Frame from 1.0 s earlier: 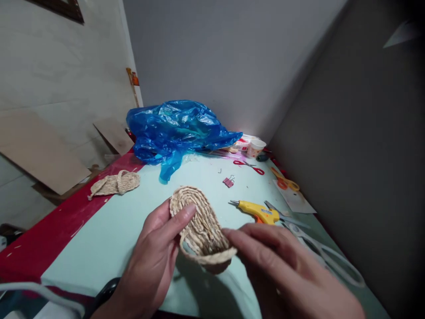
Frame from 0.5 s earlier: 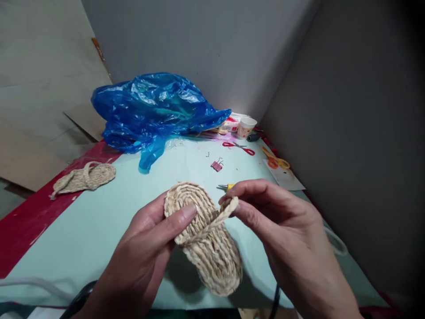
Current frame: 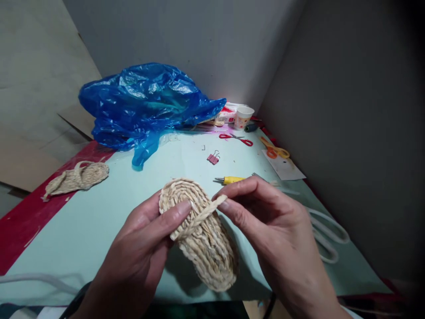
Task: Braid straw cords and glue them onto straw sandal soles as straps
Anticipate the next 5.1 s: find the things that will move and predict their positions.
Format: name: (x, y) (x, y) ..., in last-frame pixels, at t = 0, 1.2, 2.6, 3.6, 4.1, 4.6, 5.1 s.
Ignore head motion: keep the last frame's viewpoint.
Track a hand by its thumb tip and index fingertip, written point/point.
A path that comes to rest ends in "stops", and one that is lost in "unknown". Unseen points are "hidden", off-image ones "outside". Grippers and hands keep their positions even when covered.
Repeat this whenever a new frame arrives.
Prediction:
woven straw sandal with cross strap: (198, 234) (190, 226) (179, 239) (186, 272) (177, 234) (178, 227) (174, 214)
left hand: (194, 193)/(198, 180) (201, 202)/(199, 190) (203, 215)/(188, 207) (182, 209)/(190, 207) (183, 216)/(181, 192) (193, 209)/(187, 191) (189, 199)/(178, 187)
right hand: (218, 199)/(220, 202) (212, 215)/(214, 214) (196, 233)/(196, 220) (191, 234)/(195, 219) (204, 227)/(206, 194) (213, 202)/(205, 205) (300, 202)/(292, 204)

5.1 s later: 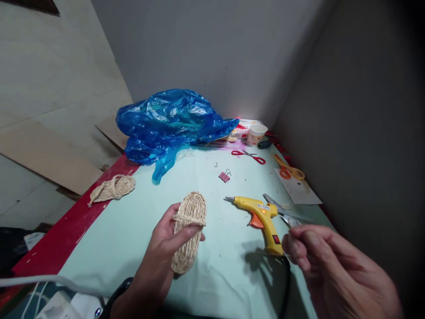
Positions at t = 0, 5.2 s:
woven straw sandal with cross strap: (189, 232) (207, 215)
left hand: (202, 221)/(193, 207) (202, 210)/(198, 191)

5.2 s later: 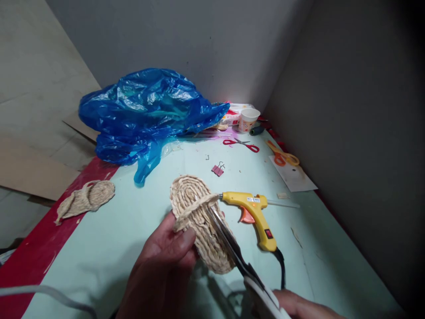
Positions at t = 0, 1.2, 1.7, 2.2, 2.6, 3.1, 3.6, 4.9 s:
woven straw sandal with cross strap: (201, 223) hidden (202, 225) (184, 239) (183, 243) (199, 252) (199, 255) (192, 246)
large white-handled scissors: hidden hidden hidden (322, 217) (305, 210) (316, 217) stops

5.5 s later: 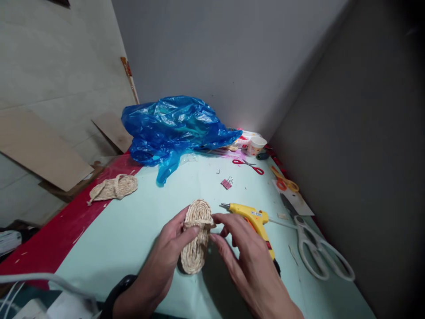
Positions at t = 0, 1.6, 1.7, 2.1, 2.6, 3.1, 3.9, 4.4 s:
woven straw sandal with cross strap: (197, 236) (196, 220) (195, 225) (190, 249) (206, 266) (217, 256) (188, 238) (184, 249)
right hand: (216, 233)/(210, 222) (200, 232)/(211, 216) (202, 234)/(211, 222) (207, 258)/(205, 251) (219, 255)/(208, 256) (227, 245)/(216, 245) (260, 271)/(248, 277) unknown

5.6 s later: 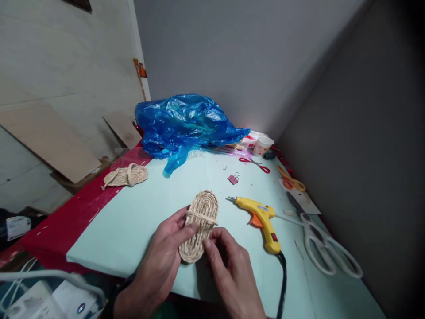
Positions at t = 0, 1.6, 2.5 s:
woven straw sandal with cross strap: (199, 226) (190, 207) (185, 197)
yellow hot glue gun: (262, 215) (262, 215) (230, 198)
left hand: (203, 221)/(201, 203) (197, 217)/(191, 205) (189, 209)/(187, 198)
right hand: (206, 236)/(203, 246) (249, 242)/(249, 220) (240, 210)/(239, 200)

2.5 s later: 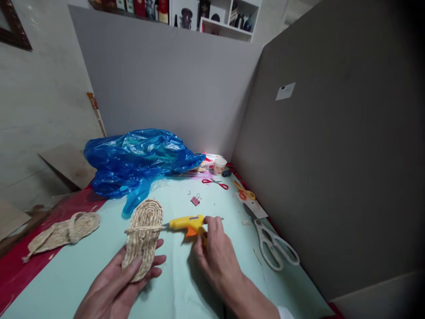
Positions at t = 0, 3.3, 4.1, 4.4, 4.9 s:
woven straw sandal with cross strap: (142, 239) (67, 277) stops
woven straw sandal with long straps: (64, 232) (64, 232) (65, 230) (69, 217) (61, 206)
yellow hot glue gun: (193, 225) (132, 225) stops
left hand: (145, 253)/(146, 239) outside/(17, 248) (47, 246)/(54, 224) (55, 228)/(62, 213) (42, 225)/(48, 220)

